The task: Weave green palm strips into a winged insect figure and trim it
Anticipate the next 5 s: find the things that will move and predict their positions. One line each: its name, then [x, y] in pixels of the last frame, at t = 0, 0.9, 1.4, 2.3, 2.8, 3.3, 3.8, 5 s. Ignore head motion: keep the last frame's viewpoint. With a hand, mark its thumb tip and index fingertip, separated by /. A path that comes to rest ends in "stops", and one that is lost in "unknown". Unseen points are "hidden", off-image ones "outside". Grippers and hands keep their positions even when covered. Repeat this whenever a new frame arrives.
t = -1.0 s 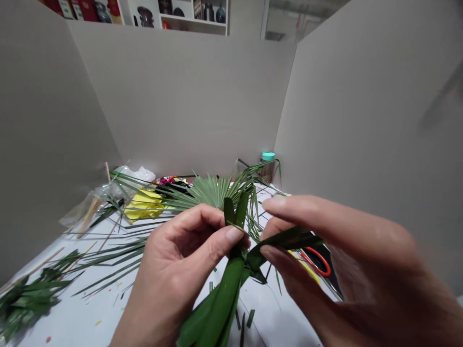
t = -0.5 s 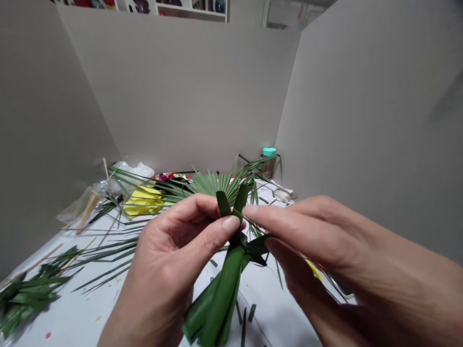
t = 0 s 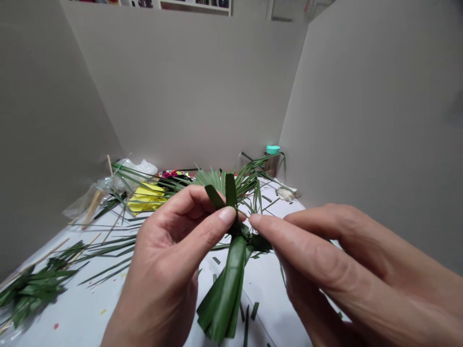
woven green palm insect figure: [239, 240] [240, 243] [240, 242] [245, 238] [244, 237] [242, 241] [248, 250] [259, 276]
left hand: [241, 196]/[236, 211] [248, 204]/[245, 199] [242, 204]/[236, 203] [261, 176]/[244, 171] [239, 210]/[236, 202] [242, 206]/[240, 203] [247, 222]/[252, 207] [248, 227]/[243, 247]
right hand: [218, 251]/[212, 212] [275, 252]/[249, 223] [234, 245]/[226, 221] [263, 250]/[239, 215] [268, 248]/[243, 223] [288, 252]/[249, 220] [297, 245]/[252, 232] [271, 252]/[247, 231]

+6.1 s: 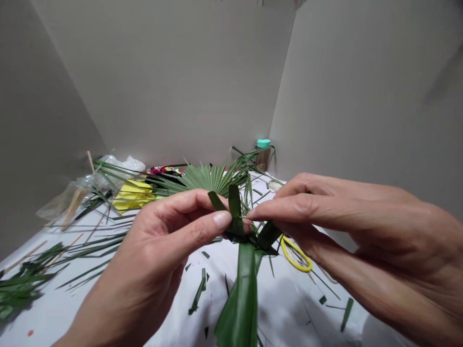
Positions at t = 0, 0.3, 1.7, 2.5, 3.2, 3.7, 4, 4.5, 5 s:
woven green palm insect figure: [247, 246] [247, 246] [240, 251] [230, 240] [236, 243] [242, 244] [235, 246] [229, 236] [229, 231]
left hand: [239, 175]/[240, 178] [245, 201]/[250, 199] [247, 215]/[258, 208] [246, 203]/[236, 204] [248, 206]/[241, 198] [239, 217]/[238, 205] [243, 211]/[234, 208] [232, 199]/[227, 203] [230, 191]/[227, 194]
right hand: [273, 218]/[245, 215] [281, 219]/[246, 218] [269, 229]/[245, 183] [267, 237]/[257, 175] [259, 220]/[226, 205] [261, 221]/[234, 206] [213, 233]/[201, 201] [259, 219]/[232, 208] [283, 229]/[239, 219]

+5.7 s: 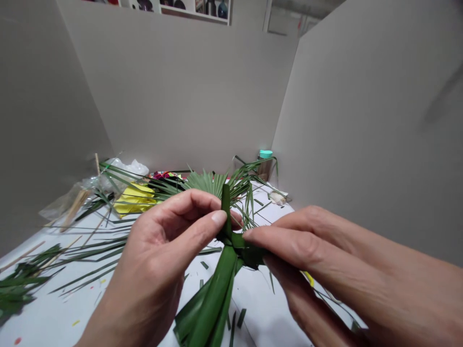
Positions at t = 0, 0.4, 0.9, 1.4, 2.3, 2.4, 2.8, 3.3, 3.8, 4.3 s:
woven green palm insect figure: [231, 249] [232, 248] [232, 247] [232, 246] [238, 246] [239, 246] [241, 243] [234, 240] stops
left hand: [234, 207]/[228, 215] [239, 210]/[230, 212] [244, 214]/[232, 215] [240, 216]/[230, 220] [237, 210]/[236, 214] [234, 208]/[233, 213] [229, 212]/[242, 204] [222, 212]/[237, 205] stops
right hand: [255, 241]/[236, 222] [241, 246]/[230, 226] [268, 243]/[245, 241] [239, 237]/[231, 223] [274, 247]/[259, 247] [280, 238]/[259, 246] [275, 245]/[246, 235] [261, 246]/[234, 230] [258, 247]/[235, 234] [247, 241]/[237, 230]

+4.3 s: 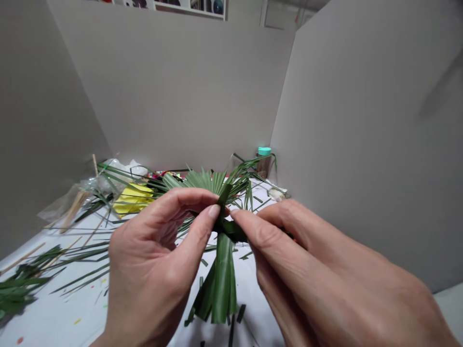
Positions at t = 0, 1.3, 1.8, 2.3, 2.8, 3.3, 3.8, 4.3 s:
woven green palm insect figure: [225, 236] [224, 234] [225, 234] [232, 253] [239, 264] [245, 266] [252, 269] [250, 268]
left hand: [214, 207]/[224, 200] [218, 207]/[220, 199] [218, 209]/[223, 201] [232, 211]/[227, 216] [241, 204]/[235, 213] [240, 222]/[238, 227] [238, 229]/[241, 236] [229, 213]/[240, 222]
right hand: [235, 236]/[228, 226] [222, 233]/[221, 222] [250, 240]/[227, 224] [280, 237]/[271, 266] [281, 246]/[242, 245] [286, 239]/[246, 250] [292, 238]/[246, 256] [287, 245]/[259, 266]

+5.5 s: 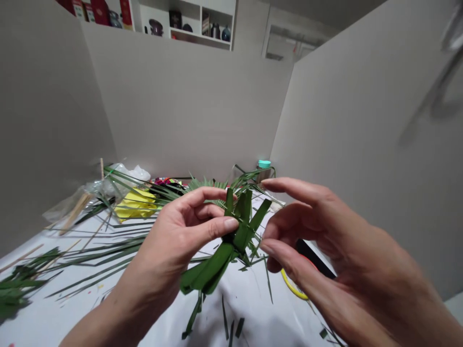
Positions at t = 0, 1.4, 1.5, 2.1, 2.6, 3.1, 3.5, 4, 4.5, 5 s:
woven green palm insect figure: [233, 244] [216, 250] [216, 249] [211, 251] [210, 246] [218, 247] [217, 250] [211, 240] [218, 251] [229, 272]
left hand: [248, 224]/[232, 199] [233, 212]/[220, 175] [234, 215]/[219, 176] [239, 224]/[223, 184] [235, 215]/[219, 180] [239, 218]/[213, 177] [237, 217]/[216, 179] [232, 215]/[212, 178] [241, 225]/[226, 185] [250, 244]/[240, 195]
right hand: [263, 227]/[257, 188] [259, 247]/[248, 197] [257, 250]/[247, 198] [252, 245]/[241, 192] [240, 237]/[235, 191] [251, 242]/[241, 189] [255, 242]/[246, 187] [252, 245]/[242, 191] [245, 243]/[241, 185] [248, 243]/[248, 184]

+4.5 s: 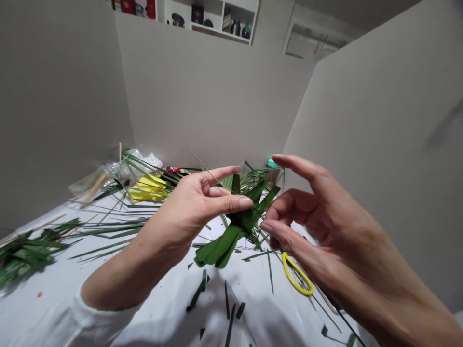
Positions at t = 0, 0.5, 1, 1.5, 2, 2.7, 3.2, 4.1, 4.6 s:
woven green palm insect figure: [238, 224] [250, 240] [246, 235] [237, 232] [230, 234] [258, 188] [247, 180] [259, 207] [271, 221]
left hand: [266, 197]/[246, 168] [272, 216]/[258, 179] [267, 204]/[263, 192] [271, 199]/[259, 193] [261, 196]/[267, 184] [257, 177]/[247, 164] [258, 172]/[252, 168] [272, 199]/[277, 199] [279, 217]/[285, 211]
right hand: [267, 216]/[268, 162] [272, 213]/[275, 161] [283, 216]/[274, 176] [272, 212]/[264, 186] [264, 224]/[253, 192] [289, 181]/[291, 158] [269, 203]/[269, 165] [380, 163]/[342, 142] [326, 185]/[321, 175]

